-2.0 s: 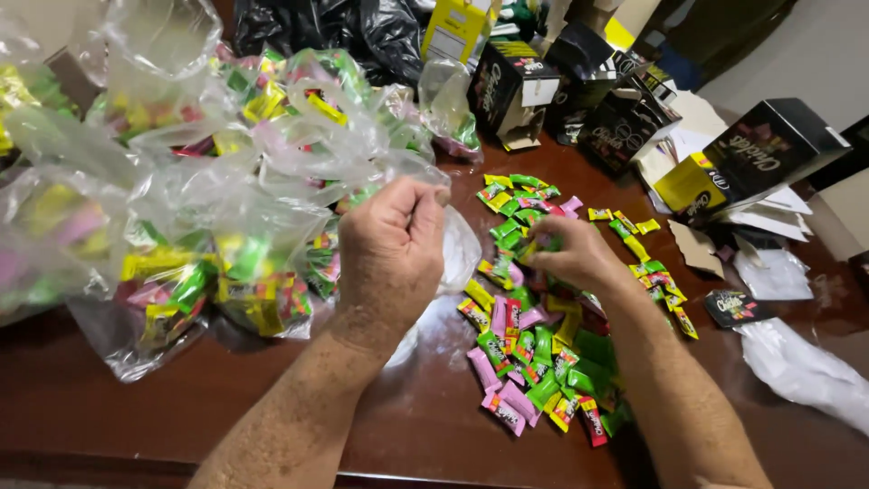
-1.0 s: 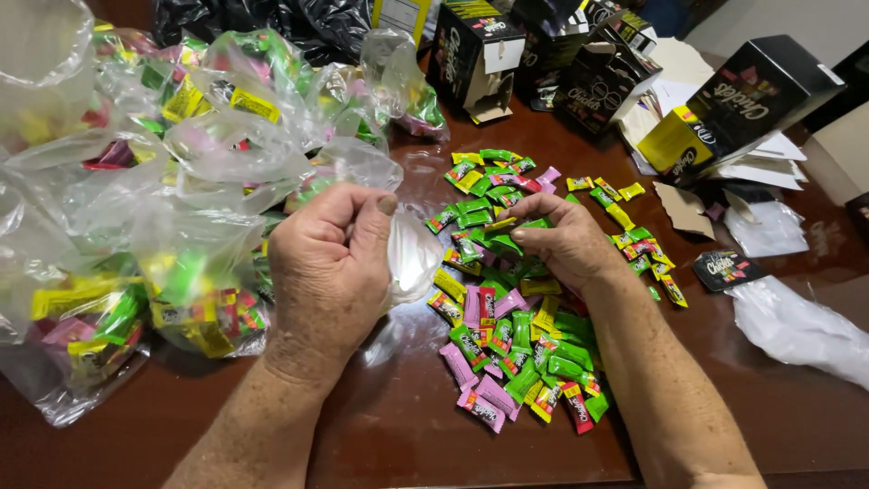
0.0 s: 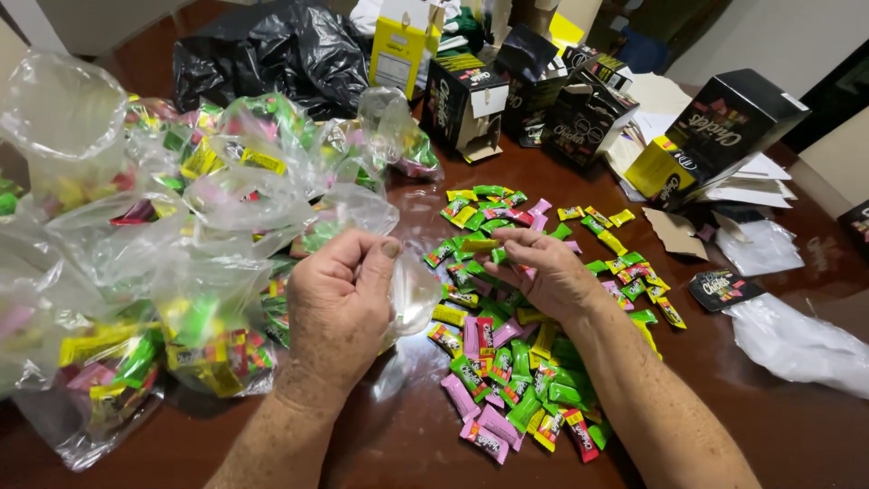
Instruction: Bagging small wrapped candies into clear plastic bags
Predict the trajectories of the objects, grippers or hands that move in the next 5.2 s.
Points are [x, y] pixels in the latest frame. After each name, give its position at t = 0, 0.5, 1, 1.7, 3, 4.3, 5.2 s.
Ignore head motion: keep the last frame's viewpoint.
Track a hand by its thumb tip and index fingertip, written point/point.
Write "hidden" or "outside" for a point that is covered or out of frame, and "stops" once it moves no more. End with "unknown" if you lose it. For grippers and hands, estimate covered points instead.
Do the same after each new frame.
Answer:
clear plastic candy bag: [410, 299] [413, 301] [408, 309] [404, 295] [412, 271] [489, 270] [348, 158]
handful of mostly green candies: hidden hidden hidden [469, 244] [407, 270] hidden hidden
left hand: [385, 242]/[399, 262] [385, 242]/[399, 258] [377, 239]/[387, 260] [373, 237]/[388, 255] [371, 228]/[371, 220] [462, 349]/[452, 324] [489, 384]/[488, 378]
right hand: [503, 245]/[493, 235] [479, 267]/[487, 261] [416, 315]/[416, 291] [472, 241]/[471, 248] [391, 251]/[362, 226] [442, 231]/[503, 258] [352, 128]/[337, 119]

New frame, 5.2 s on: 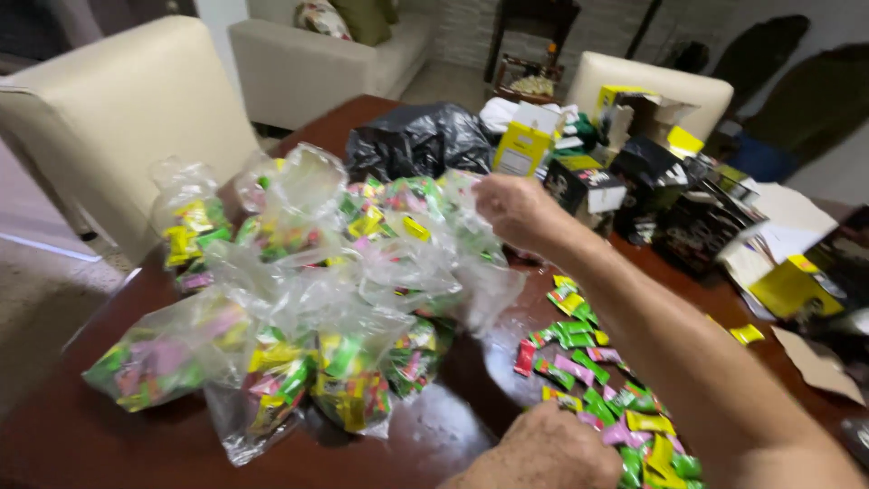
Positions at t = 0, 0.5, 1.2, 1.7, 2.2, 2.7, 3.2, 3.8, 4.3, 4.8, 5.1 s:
clear plastic candy bag: [468, 231] [470, 195] stops
pile of loose wrapped candies: [604, 394] [604, 394] [604, 394] [615, 416] [591, 408] [605, 432] stops
yellow wrapped candy: hidden hidden hidden hidden hidden [569, 247] [650, 316] stops
left hand: [584, 480]/[582, 473] outside [576, 351]/[533, 304] [596, 312]/[580, 290] [572, 294]/[569, 299] [576, 292]/[568, 298] [570, 292]/[569, 297] [565, 296]/[563, 297] stops

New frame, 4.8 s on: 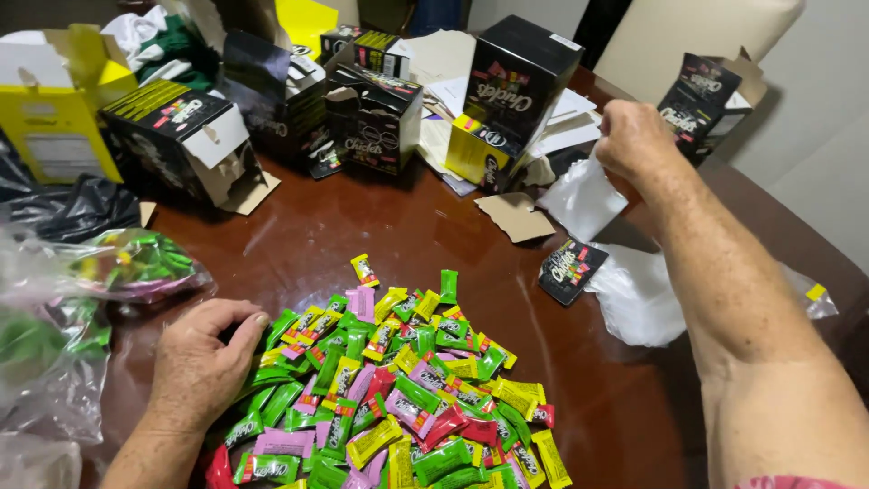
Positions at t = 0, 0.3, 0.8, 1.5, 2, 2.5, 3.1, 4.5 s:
clear plastic candy bag: hidden [616, 145] [651, 82] [279, 471] [255, 458] outside outside outside
stack of empty plastic bags: [584, 200] [582, 195] [600, 208] stops
left hand: [258, 318]/[261, 317] [260, 319]/[262, 320] [246, 307]/[243, 306] outside outside outside outside outside
right hand: [611, 144]/[604, 134] [625, 78]/[637, 87] [673, 2]/[643, 9] [369, 371]/[345, 333] [355, 399]/[343, 346] [334, 457]/[357, 460] outside [397, 390]/[370, 337]

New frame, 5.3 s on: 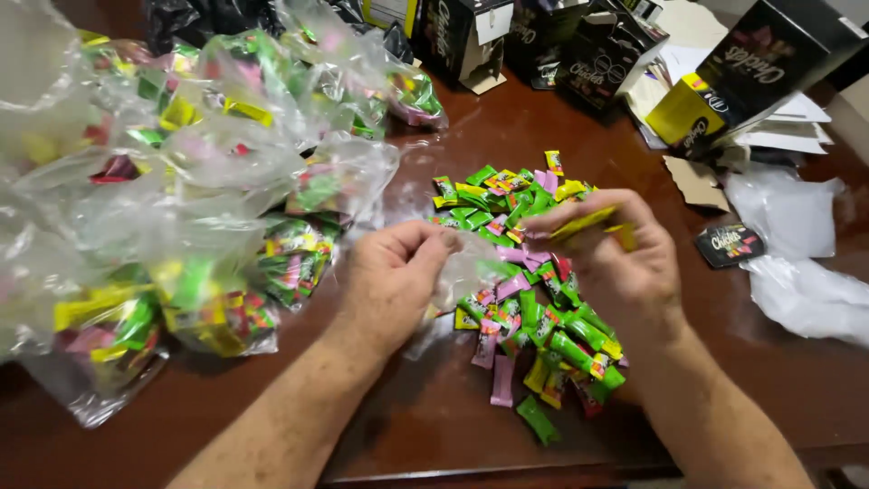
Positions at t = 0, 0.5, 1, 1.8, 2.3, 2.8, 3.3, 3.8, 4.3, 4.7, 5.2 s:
clear plastic candy bag: [459, 283] [428, 320] [410, 291] [417, 296] [424, 301] [395, 304] [397, 299] [387, 294] [390, 296] [398, 289] [397, 302]
handful of green and red candies: hidden hidden hidden [531, 228] [509, 238] hidden hidden hidden hidden hidden hidden
handful of yellow and green candies: hidden hidden hidden hidden hidden hidden hidden hidden hidden [496, 224] [437, 227]
left hand: [445, 237]/[459, 248] [406, 221]/[417, 240] [379, 202]/[392, 223] [396, 208]/[404, 229] [412, 218]/[420, 235] [384, 201]/[383, 232] [369, 195]/[376, 217] [367, 193]/[376, 214] [377, 197]/[383, 219] [387, 199]/[393, 222] [385, 198]/[397, 219]
right hand: [573, 236]/[566, 221] [430, 272]/[435, 259] [495, 266]/[454, 244] [548, 230]/[527, 227] [522, 246]/[498, 227] [417, 260]/[392, 235] [507, 268]/[505, 257] [453, 258]/[458, 254] [461, 283]/[462, 274] [482, 237]/[477, 229] [426, 257]/[428, 205]

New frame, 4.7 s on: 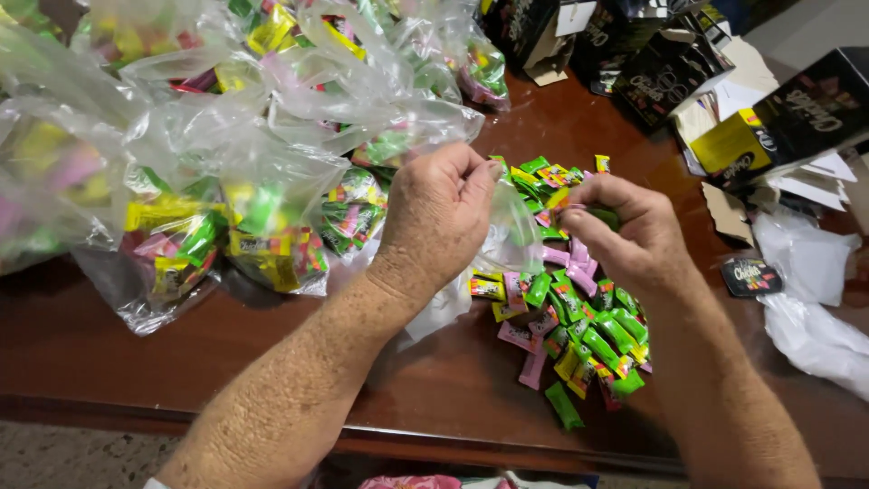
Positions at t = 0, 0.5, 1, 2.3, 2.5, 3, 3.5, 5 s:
clear plastic candy bag: [482, 251] [478, 264] [454, 222] [481, 246] [480, 247] [445, 237] [446, 248] [461, 224]
handful of yellow and green candies: [577, 208] [521, 200] hidden hidden hidden hidden hidden hidden
handful of green candies: hidden hidden [519, 224] [563, 197] [565, 197] [497, 186] [513, 177] hidden
left hand: [493, 161]/[489, 186] [492, 160]/[493, 183] [460, 117]/[459, 136] [488, 170]/[483, 191] [500, 179]/[484, 189] [473, 142]/[469, 166] [479, 145]/[484, 169] [432, 122]/[414, 141]
right hand: [560, 218]/[555, 210] [503, 227]/[516, 177] [511, 240]/[513, 198] [565, 206]/[566, 194] [567, 206]/[571, 191] [507, 208]/[506, 176] [508, 192]/[507, 165] [545, 198]/[545, 187]

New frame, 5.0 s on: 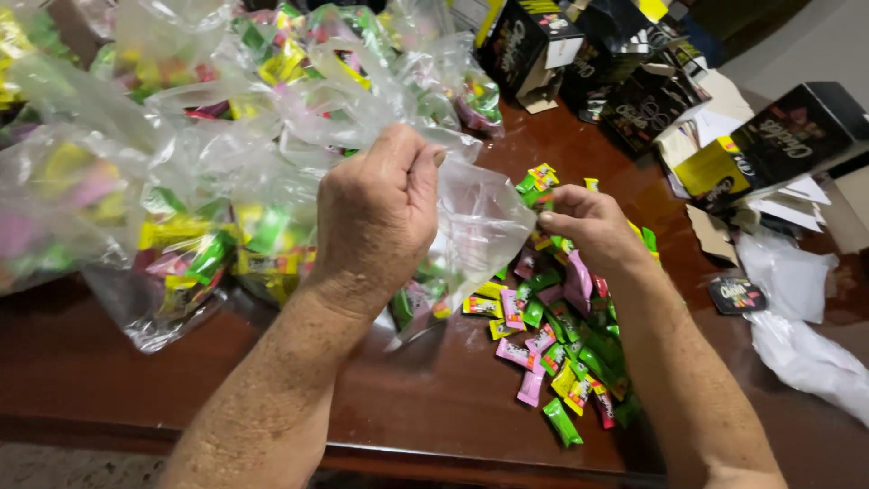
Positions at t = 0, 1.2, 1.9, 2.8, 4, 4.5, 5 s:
clear plastic candy bag: [462, 244] [477, 252] [472, 258] [462, 249] [476, 263] [478, 262] [483, 244]
handful of yellow and green candies: hidden [591, 272] [558, 173] hidden [529, 200] [502, 226] hidden
left hand: [434, 150]/[418, 167] [473, 183]/[461, 206] [474, 186]/[467, 207] [456, 174]/[449, 193] [478, 202]/[483, 210] [469, 198]/[480, 207] [450, 193]/[457, 200]
right hand: [538, 220]/[538, 209] [577, 264]/[584, 267] [547, 171]/[554, 174] [400, 366]/[383, 347] [510, 243]/[490, 211] [515, 229]/[473, 157] [543, 194]/[535, 182]

